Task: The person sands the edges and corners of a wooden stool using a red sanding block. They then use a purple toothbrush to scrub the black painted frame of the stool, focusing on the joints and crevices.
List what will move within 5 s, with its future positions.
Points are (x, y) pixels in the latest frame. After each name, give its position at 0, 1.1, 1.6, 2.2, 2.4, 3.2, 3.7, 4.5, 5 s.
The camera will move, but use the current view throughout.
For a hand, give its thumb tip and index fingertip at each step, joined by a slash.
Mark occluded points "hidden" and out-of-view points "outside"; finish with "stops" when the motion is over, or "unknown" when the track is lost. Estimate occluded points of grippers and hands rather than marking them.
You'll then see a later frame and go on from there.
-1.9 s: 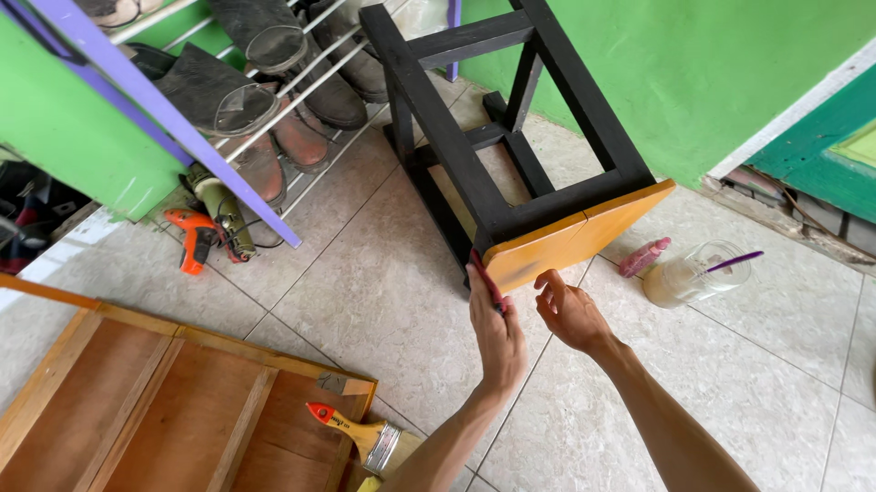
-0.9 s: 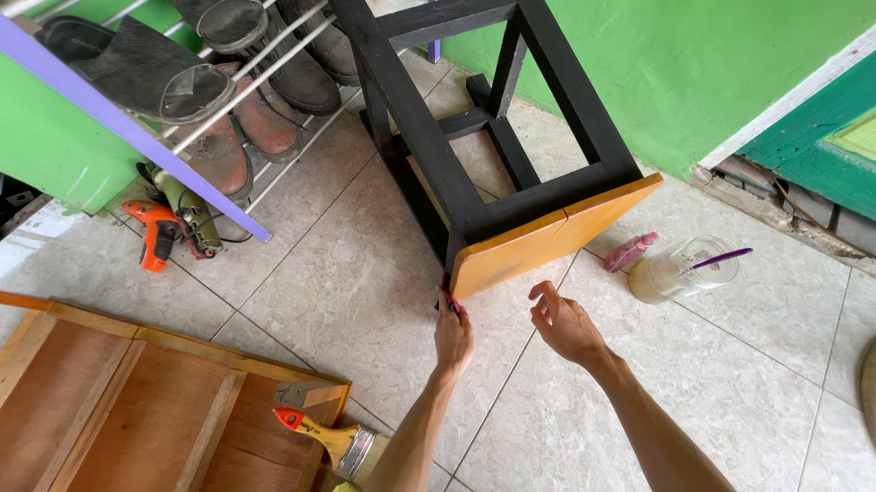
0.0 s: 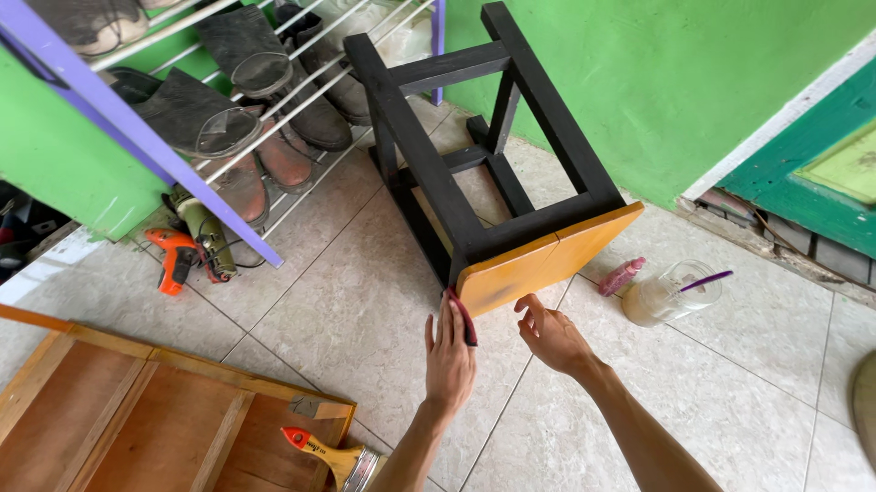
red sanding pad: (464, 320) (507, 293) (479, 288) (479, 290) (477, 291) (476, 302) (522, 293) (540, 278) (490, 279)
left hand: (469, 334)/(452, 299) (438, 264)/(425, 243) (439, 250)/(456, 265) (435, 256)/(458, 268) (428, 268)/(457, 274) (435, 268)/(451, 278) (439, 272)/(452, 282) (449, 252)/(446, 243) (442, 251)/(461, 259)
right hand: (522, 324)/(522, 310) (515, 291)/(515, 284) (464, 306)/(470, 295) (472, 298)/(483, 292) (462, 309)/(466, 299) (466, 313)/(471, 307) (531, 286)/(526, 283) (558, 269)/(556, 265) (482, 288)/(486, 279)

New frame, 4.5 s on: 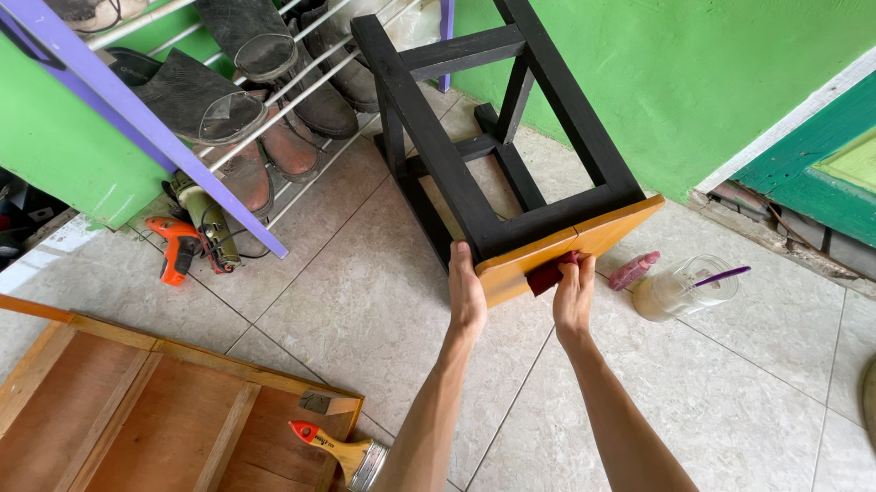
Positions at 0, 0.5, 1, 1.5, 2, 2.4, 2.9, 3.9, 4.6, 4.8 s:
red sanding pad: (550, 273) (503, 275) (560, 260) (493, 279) (527, 291) (513, 285) (514, 300) (521, 301) (507, 289) (536, 284)
left hand: (460, 247)/(455, 238) (453, 246)/(471, 254) (457, 245)/(474, 250) (443, 246)/(477, 255) (452, 266)/(465, 273) (452, 263)/(467, 271) (454, 270)/(469, 272) stops
right hand: (570, 265)/(567, 260) (495, 285)/(500, 275) (573, 257)/(573, 253) (478, 293)/(484, 284) (533, 287)/(533, 278) (519, 283)/(524, 273) (527, 291)/(525, 283) (536, 293)/(534, 288) (505, 290)/(513, 285) (541, 279)/(547, 273)

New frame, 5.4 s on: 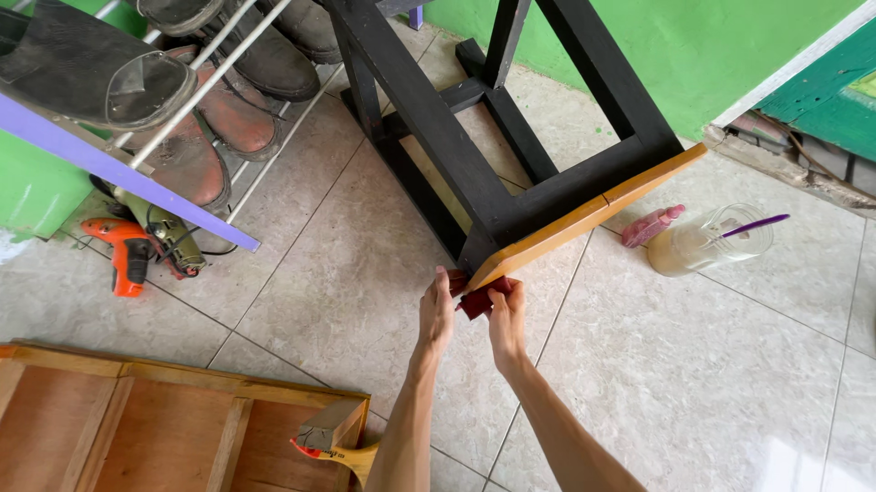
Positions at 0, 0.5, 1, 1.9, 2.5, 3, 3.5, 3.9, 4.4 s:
red sanding pad: (482, 295) (484, 303) (544, 271) (513, 280) (506, 284) (495, 293) (541, 270) (526, 281) (547, 265)
left hand: (437, 270)/(462, 275) (450, 268)/(471, 283) (453, 274)/(464, 281) (455, 280)/(463, 287) (466, 295)/(460, 285) (468, 305)/(461, 290) (463, 307)/(451, 290) (477, 312)/(469, 312) (468, 318)/(464, 320)
right hand: (497, 293)/(495, 282) (496, 299)/(492, 289) (557, 264)/(550, 257) (530, 271)/(526, 265) (517, 272)/(503, 276) (513, 286)/(505, 281) (559, 256)/(553, 254) (539, 270)/(536, 264) (549, 261)/(555, 251)

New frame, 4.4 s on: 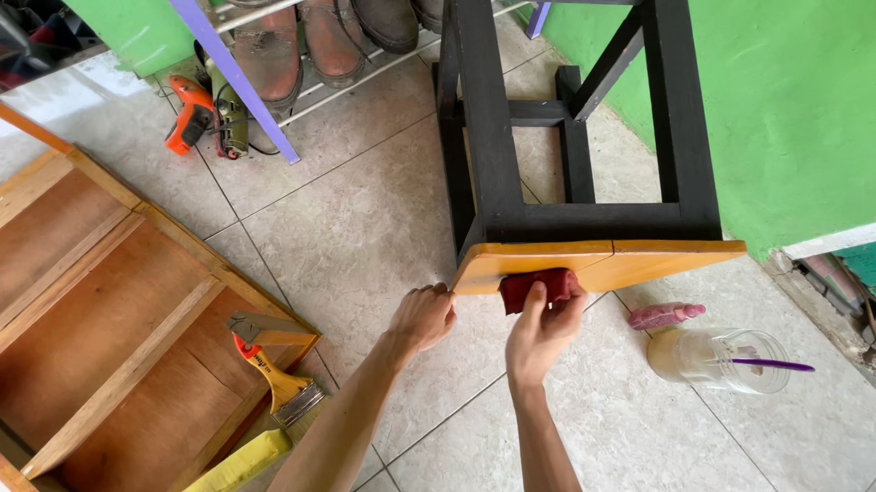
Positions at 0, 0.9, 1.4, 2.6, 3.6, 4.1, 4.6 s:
red sanding pad: (534, 288) (502, 298) (458, 297) (491, 316) (482, 302) (499, 275) (507, 292)
left hand: (447, 310)/(443, 310) (427, 302)/(450, 274) (435, 290)/(451, 277) (434, 296)/(442, 275) (442, 271)/(450, 271) (443, 266)/(453, 272) (448, 279)/(455, 274)
right hand: (538, 286)/(549, 280) (485, 307)/(485, 295) (441, 301)/(439, 288) (494, 313)/(494, 301) (493, 293)/(488, 277) (517, 273)/(531, 252) (526, 289)/(530, 276)

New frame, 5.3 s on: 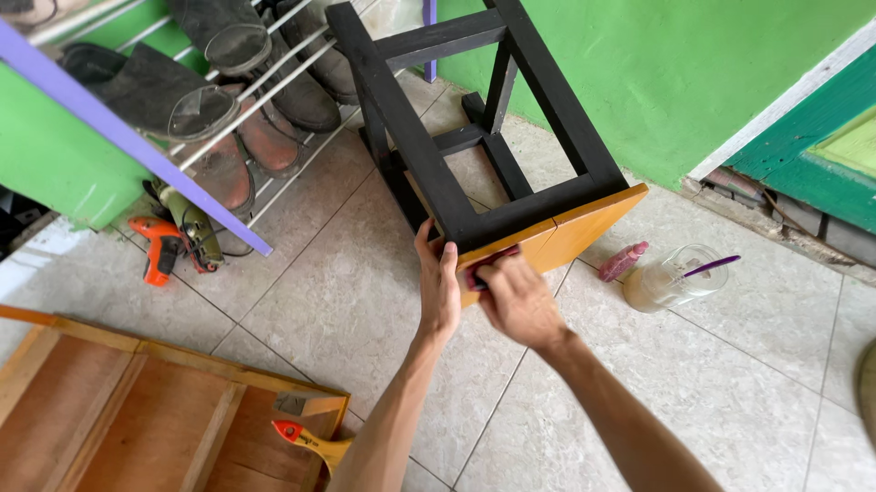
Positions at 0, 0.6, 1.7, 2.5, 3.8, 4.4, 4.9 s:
red sanding pad: (487, 269) (522, 287) (580, 285) (602, 278) (596, 276) (613, 248) (661, 204)
left hand: (446, 241)/(431, 220) (496, 250)/(478, 234) (630, 225)/(631, 184) (625, 233)/(629, 197) (615, 222)/(623, 190) (608, 215)/(617, 172) (625, 219)/(630, 180)
right hand: (482, 283)/(481, 272) (531, 283)/(531, 274) (596, 277)/(590, 274) (607, 274)/(601, 268) (603, 277)/(600, 268) (617, 249)/(613, 246) (660, 203)/(654, 206)

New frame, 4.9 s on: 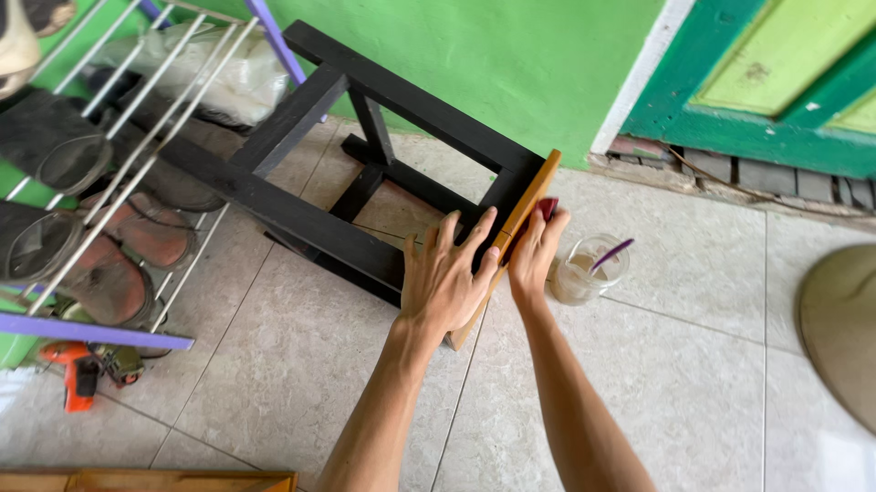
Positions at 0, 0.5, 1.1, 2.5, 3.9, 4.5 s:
red sanding pad: (543, 212) (558, 190) (562, 175) (524, 235) (505, 270) (460, 315)
left hand: (493, 248)/(491, 204) (526, 209)/(514, 168) (527, 201)/(515, 171) (508, 233)/(486, 186) (454, 372)/(468, 350) (403, 367)/(401, 365)
right hand: (541, 212)/(539, 215) (559, 194)/(557, 192) (565, 175)/(560, 177) (523, 236)/(529, 222) (500, 285)/(510, 252) (448, 333)/(467, 301)

